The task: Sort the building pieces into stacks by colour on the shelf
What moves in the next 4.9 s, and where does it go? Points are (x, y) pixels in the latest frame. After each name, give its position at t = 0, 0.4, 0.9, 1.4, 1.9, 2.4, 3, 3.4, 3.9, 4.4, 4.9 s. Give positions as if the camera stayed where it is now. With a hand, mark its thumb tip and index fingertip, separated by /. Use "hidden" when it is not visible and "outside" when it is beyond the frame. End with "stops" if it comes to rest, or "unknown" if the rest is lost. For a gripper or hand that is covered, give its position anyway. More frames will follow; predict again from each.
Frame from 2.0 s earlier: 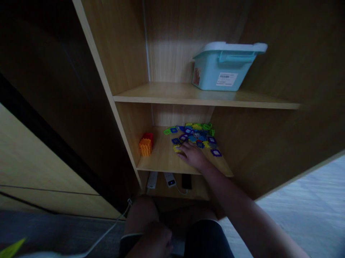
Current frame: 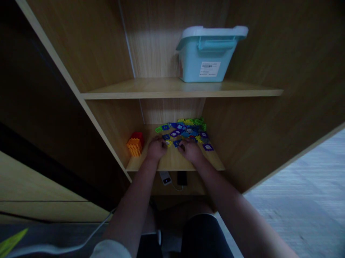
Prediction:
yellow building piece: hidden hidden hidden hidden hidden hidden (175, 144) (182, 138) (175, 142) (176, 140) (174, 142)
dark blue building piece: (177, 143) (176, 147) (178, 146) (183, 139) (183, 141) hidden hidden hidden hidden hidden hidden
left hand: (164, 145)/(166, 145) (167, 145)/(166, 145) (165, 144)/(168, 143) (165, 144)/(169, 144) (170, 145)/(167, 144) (169, 143)/(169, 146) (166, 145)/(170, 143) (167, 145)/(169, 144) (166, 145)/(170, 144) (169, 146)/(172, 144) (175, 148)/(173, 140)
right hand: (179, 147)/(179, 146) (176, 149)/(179, 148) (179, 149)/(179, 148) (188, 139)/(194, 129) (185, 144)/(184, 141) (183, 144)/(183, 141) (180, 147)/(178, 144) (184, 143)/(183, 139) (180, 146)/(178, 143) (180, 145)/(179, 140) (178, 149)/(178, 142)

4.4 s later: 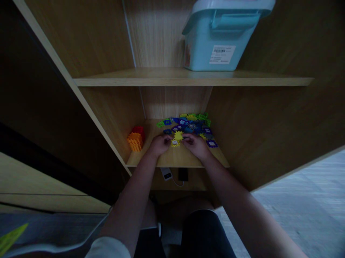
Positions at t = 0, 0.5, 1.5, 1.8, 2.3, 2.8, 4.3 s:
yellow building piece: (178, 135) (176, 138) (177, 140) (177, 141) stops
left hand: (171, 141)/(173, 140) (177, 144)/(175, 135) (173, 146)/(172, 142) (170, 146)/(172, 142) (169, 145)/(171, 143) (169, 145)/(171, 144) (176, 148)/(176, 137)
right hand: (183, 141)/(182, 136) (180, 144)/(180, 137) (179, 144)/(181, 140) (179, 144)/(179, 139) (178, 145)/(179, 141) (177, 146)/(179, 141) (194, 138)/(197, 137)

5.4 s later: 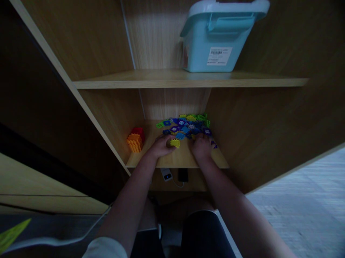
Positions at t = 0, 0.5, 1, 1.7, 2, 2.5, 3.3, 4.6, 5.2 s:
yellow building piece: hidden (192, 135) (184, 136) (181, 143) (188, 140) (181, 143) (182, 142) (176, 141) (174, 143)
right hand: (194, 140)/(198, 136) (197, 135)/(195, 133) (189, 138)/(187, 134) (187, 141)/(187, 140) (191, 139)/(192, 134) (186, 140)/(187, 138) (187, 142)/(186, 138) (179, 145)/(180, 138) (178, 146)/(178, 141)

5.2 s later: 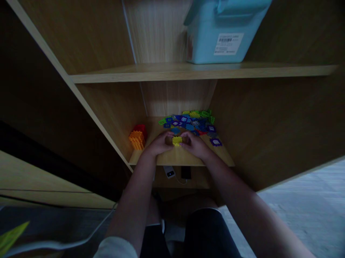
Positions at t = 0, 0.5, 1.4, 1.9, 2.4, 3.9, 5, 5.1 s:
left hand: (174, 147)/(175, 135) (175, 147)/(175, 135) (174, 147)/(176, 136) (174, 146)/(175, 136) (173, 146)/(175, 136) (167, 137)/(169, 135) (167, 133)/(169, 129) (166, 133)/(167, 130)
right hand: (181, 144)/(181, 138) (181, 144)/(181, 138) (181, 146)/(180, 137) (181, 146)/(180, 136) (181, 146)/(180, 135) (184, 138)/(184, 136) stops

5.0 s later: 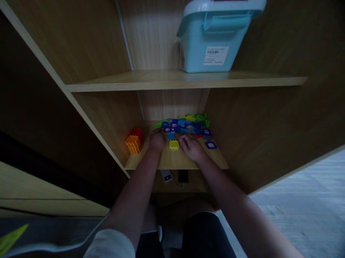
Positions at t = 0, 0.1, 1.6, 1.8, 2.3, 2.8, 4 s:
yellow building piece: hidden hidden hidden (161, 127) (162, 128) (160, 128) (168, 129)

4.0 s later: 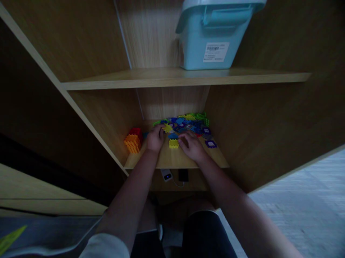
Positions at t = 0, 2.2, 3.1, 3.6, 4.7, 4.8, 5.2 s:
yellow building piece: (168, 128) (182, 130) (175, 137) (174, 138) (174, 142) stops

